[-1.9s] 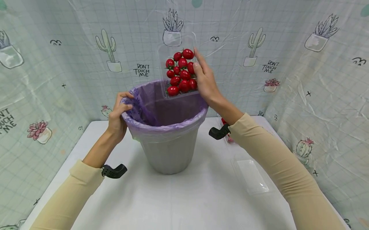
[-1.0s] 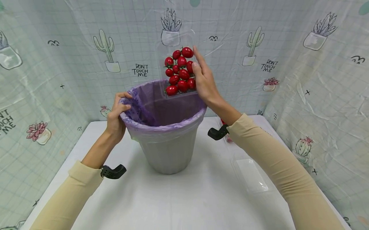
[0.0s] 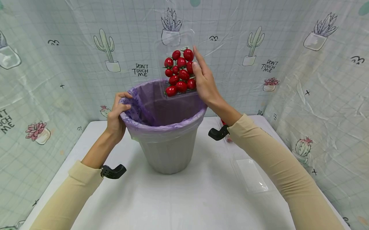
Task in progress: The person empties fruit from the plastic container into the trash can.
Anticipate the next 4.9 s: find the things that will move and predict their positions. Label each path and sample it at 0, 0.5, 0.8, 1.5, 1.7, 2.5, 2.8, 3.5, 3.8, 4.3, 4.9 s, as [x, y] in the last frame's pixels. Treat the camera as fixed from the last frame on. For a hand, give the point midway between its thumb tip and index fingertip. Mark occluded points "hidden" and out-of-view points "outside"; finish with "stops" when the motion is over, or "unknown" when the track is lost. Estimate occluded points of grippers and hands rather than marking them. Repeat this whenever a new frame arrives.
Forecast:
batch of red cherry tomatoes: [180, 72] [181, 72] [180, 72] [180, 73] [180, 73] [180, 72] [181, 72] [181, 80] stops

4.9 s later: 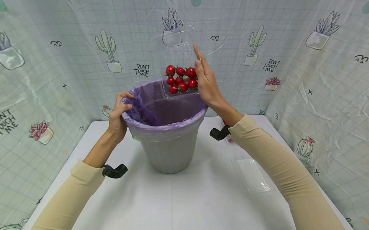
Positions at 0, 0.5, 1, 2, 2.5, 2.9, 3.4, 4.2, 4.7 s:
batch of red cherry tomatoes: [181, 79] hidden hidden [179, 81] [179, 82] [179, 84] [177, 85] [179, 88] [179, 87]

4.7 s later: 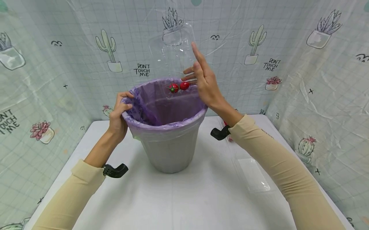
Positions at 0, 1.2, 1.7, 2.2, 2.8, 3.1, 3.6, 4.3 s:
clear plastic container: [175, 61] [176, 58] [176, 58] [176, 58] [176, 58] [176, 58] [183, 55] [238, 50]
right hand: [193, 53] [194, 50] [195, 51] [195, 50] [194, 50] [195, 50] [202, 47] [253, 42]

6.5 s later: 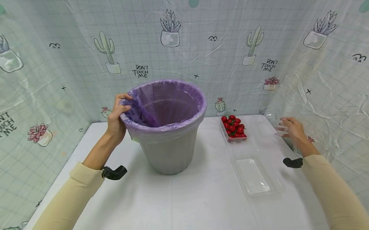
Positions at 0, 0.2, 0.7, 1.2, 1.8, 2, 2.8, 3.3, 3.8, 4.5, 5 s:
clear plastic container: [269, 127] [267, 130] [265, 134] stops
right hand: [281, 119] [278, 122] [280, 126] [282, 128] [268, 114] [257, 116] [246, 122] [248, 128] [246, 126] [246, 123] [246, 123]

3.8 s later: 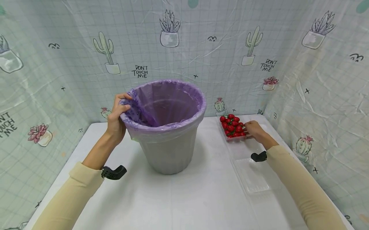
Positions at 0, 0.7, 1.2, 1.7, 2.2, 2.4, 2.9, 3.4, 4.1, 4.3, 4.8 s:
clear plastic container: [234, 128] [233, 128] [233, 127] [234, 122] [235, 115] [235, 113] [235, 105] [233, 96] [229, 86] [227, 85] [220, 79]
batch of red cherry tomatoes: [232, 126] [232, 124] [232, 123] [234, 119] [234, 112] [233, 110] [233, 102] [231, 93] [228, 83] [226, 82] [218, 76]
right hand: [245, 125] [245, 123] [245, 122] [246, 116] [245, 110] [246, 107] [245, 98] [244, 86] [241, 75] [238, 73] [231, 67]

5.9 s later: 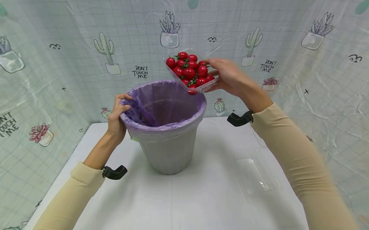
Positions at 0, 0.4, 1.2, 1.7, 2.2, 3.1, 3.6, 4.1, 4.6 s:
clear plastic container: [191, 74] [184, 75] [176, 72] [174, 72] [173, 72] [173, 73] stops
batch of red cherry tomatoes: [189, 71] [182, 72] [175, 72] [174, 73] [174, 74] [174, 76] stops
right hand: [203, 61] [196, 63] [189, 64] stops

